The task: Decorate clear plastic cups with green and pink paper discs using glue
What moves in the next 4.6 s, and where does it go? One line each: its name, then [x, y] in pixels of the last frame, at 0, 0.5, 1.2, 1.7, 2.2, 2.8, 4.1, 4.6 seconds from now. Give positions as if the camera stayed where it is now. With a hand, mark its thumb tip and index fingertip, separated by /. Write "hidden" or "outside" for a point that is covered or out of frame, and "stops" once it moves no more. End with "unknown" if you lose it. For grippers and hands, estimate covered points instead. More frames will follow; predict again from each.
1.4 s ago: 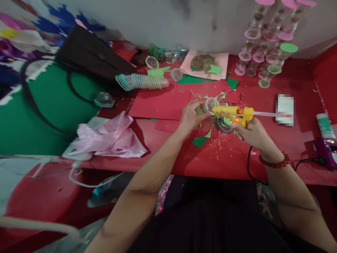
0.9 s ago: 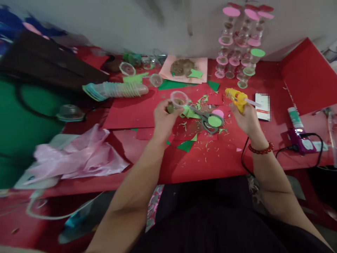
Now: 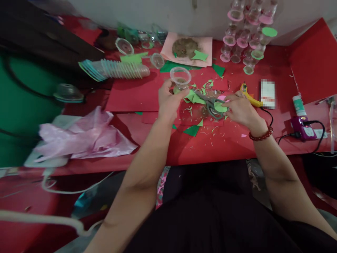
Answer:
clear plastic cup hourglass: [179, 80] [202, 96] [202, 99] [201, 100] [199, 99] [206, 104] stops
green paper disc: [221, 107] [225, 87] [212, 90] [208, 93] [206, 92] [210, 98] [210, 91] [207, 99]
left hand: [192, 85]/[182, 81] [207, 105]/[205, 95] [207, 107]/[206, 98] [209, 106]/[203, 97] [208, 106]/[202, 95] [213, 111]/[210, 100] [206, 98]/[207, 95] [207, 101]/[207, 90]
right hand: [222, 110]/[219, 108] [231, 83]/[229, 88] [221, 97]/[213, 95] [213, 104]/[205, 101] [211, 107]/[201, 102] [207, 109]/[208, 87] [221, 95]/[212, 93] [215, 99]/[216, 84]

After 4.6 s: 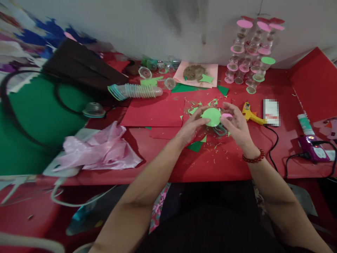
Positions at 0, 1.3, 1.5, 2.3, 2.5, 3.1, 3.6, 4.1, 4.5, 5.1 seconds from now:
clear plastic cup hourglass: [211, 122] [212, 122] [213, 122] [212, 125] [209, 125] [209, 126] [217, 116] [216, 116] [213, 119] [214, 123]
green paper disc: [211, 117] [212, 121] [212, 122] [210, 120] [206, 117] [209, 113] [220, 102] [218, 105] [216, 109] hidden
left hand: [211, 120]/[212, 109] [212, 117]/[212, 106] [213, 117]/[213, 107] [210, 110]/[211, 111] [207, 108]/[211, 116] [194, 102]/[215, 114] [212, 121]/[216, 113] [216, 126]/[217, 115] [216, 125]/[214, 114] [218, 133]/[219, 123]
right hand: [219, 118]/[220, 104] [215, 116]/[216, 112] [215, 116]/[215, 112] [219, 113]/[215, 113] [212, 131]/[210, 110] [216, 136]/[207, 113] [213, 126]/[219, 104] [214, 126]/[214, 108] [214, 131]/[216, 106] [216, 124]/[208, 117]

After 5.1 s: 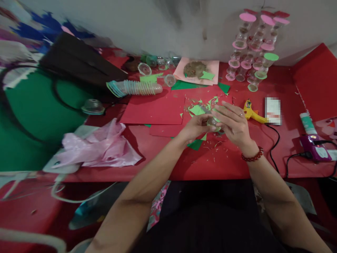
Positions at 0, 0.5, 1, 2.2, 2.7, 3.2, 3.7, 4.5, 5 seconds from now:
clear plastic cup hourglass: [214, 122] [218, 116] [217, 113] [214, 116] [216, 121] [216, 119] [216, 116] [216, 115] [213, 110]
green paper disc: hidden hidden hidden [214, 107] [216, 115] [216, 121] [215, 123] [215, 123] [211, 117]
left hand: [219, 131]/[219, 121] [217, 121]/[215, 118] [213, 114]/[215, 118] [207, 105]/[212, 113] [217, 120]/[215, 112] [222, 119]/[219, 113] [215, 114]/[214, 109] [216, 114]/[214, 108] [216, 121]/[208, 97]
right hand: [217, 122]/[209, 115] [212, 127]/[217, 101] [213, 126]/[226, 100] [222, 123]/[209, 113] [217, 117]/[218, 105] [218, 112]/[217, 112] [220, 114]/[215, 111] [221, 115]/[214, 110] [215, 118]/[216, 102]

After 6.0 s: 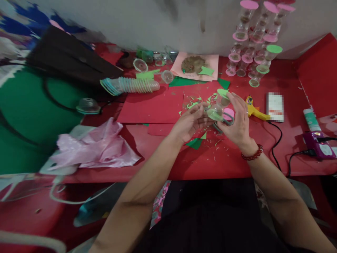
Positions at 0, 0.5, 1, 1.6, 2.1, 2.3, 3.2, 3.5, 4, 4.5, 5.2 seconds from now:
clear plastic cup hourglass: [219, 105] [211, 111] [206, 112] [205, 113] [206, 114] [205, 114] [206, 115] stops
green paper disc: [215, 115] [211, 117] [207, 116] [205, 117] [206, 118] [206, 118] [208, 117] [211, 116] stops
left hand: [205, 105]/[208, 106] [201, 100]/[206, 106] [200, 99]/[204, 102] [196, 96]/[203, 101] [196, 97]/[205, 102] [196, 97]/[204, 101] [198, 99]/[204, 102] [199, 104]/[206, 101] [196, 102]/[203, 98] [193, 92]/[205, 103] [201, 105]/[204, 98]
right hand: [215, 118]/[220, 98] [215, 124]/[206, 112] [225, 114]/[222, 105] [215, 120]/[214, 114] [209, 123]/[211, 121] [210, 121]/[211, 121] [209, 119]/[213, 121] stops

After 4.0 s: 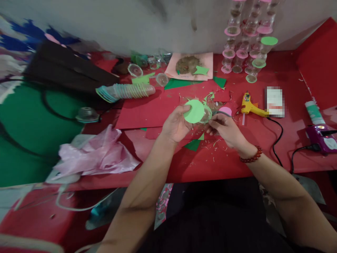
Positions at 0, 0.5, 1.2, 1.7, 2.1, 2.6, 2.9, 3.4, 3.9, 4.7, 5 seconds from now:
clear plastic cup hourglass: [202, 114] [204, 113] [204, 115] [204, 113] [201, 112] [204, 114] [203, 113] [205, 114] [207, 113] [193, 106] [190, 105]
green paper disc: [206, 115] [204, 118] [207, 117] [208, 111] [204, 115] [205, 117] [205, 116] hidden hidden [198, 107] [194, 104]
grey-handled scissors: [215, 117] [215, 117] [215, 117] [215, 117] [215, 117] [215, 117] hidden hidden hidden [213, 112] [214, 105]
left hand: [190, 103]/[198, 98] [185, 93]/[200, 102] [195, 105]/[199, 98] [197, 118]/[198, 93] [192, 105]/[197, 100] [198, 105]/[203, 102] [198, 102]/[203, 102] [202, 103]/[208, 105] [202, 104]/[210, 107] [181, 100]/[185, 99] [179, 98]/[182, 97]
right hand: [203, 119]/[210, 124] [205, 118]/[212, 122] [203, 118]/[210, 123] [206, 119]/[212, 121] [209, 123]/[209, 119] [209, 118]/[212, 122] [207, 117]/[211, 120] [208, 115]/[213, 120] [202, 118]/[206, 123] [219, 121]/[215, 110] [208, 124]/[212, 105]

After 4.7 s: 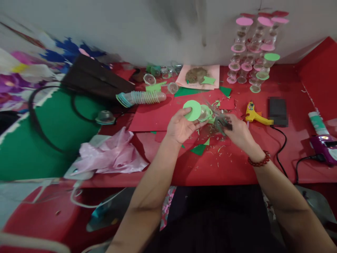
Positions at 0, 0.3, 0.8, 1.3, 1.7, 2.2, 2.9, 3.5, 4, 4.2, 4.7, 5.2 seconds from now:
clear plastic cup hourglass: [201, 113] [198, 112] stops
green paper disc: [205, 114] [202, 111] [203, 112] [202, 111] stops
left hand: [191, 108]/[194, 107] [190, 106]/[191, 105] [189, 106]/[194, 104] [188, 106]/[192, 105] [187, 109]/[193, 101] [187, 111]/[196, 100] [188, 111]/[194, 101] [186, 112]/[194, 97] [186, 112]/[193, 96] [187, 113]/[193, 96] [186, 114]/[193, 96] [187, 110]/[195, 98]
right hand: [223, 128]/[220, 117] [214, 130]/[218, 112] [210, 130]/[214, 119] [212, 129]/[213, 118] [217, 129]/[215, 119] [219, 131]/[217, 121] [215, 129]/[217, 117] [219, 129]/[217, 116] [219, 129]/[218, 116] [217, 129]/[218, 118] [221, 129]/[216, 121] [220, 125]/[222, 116]

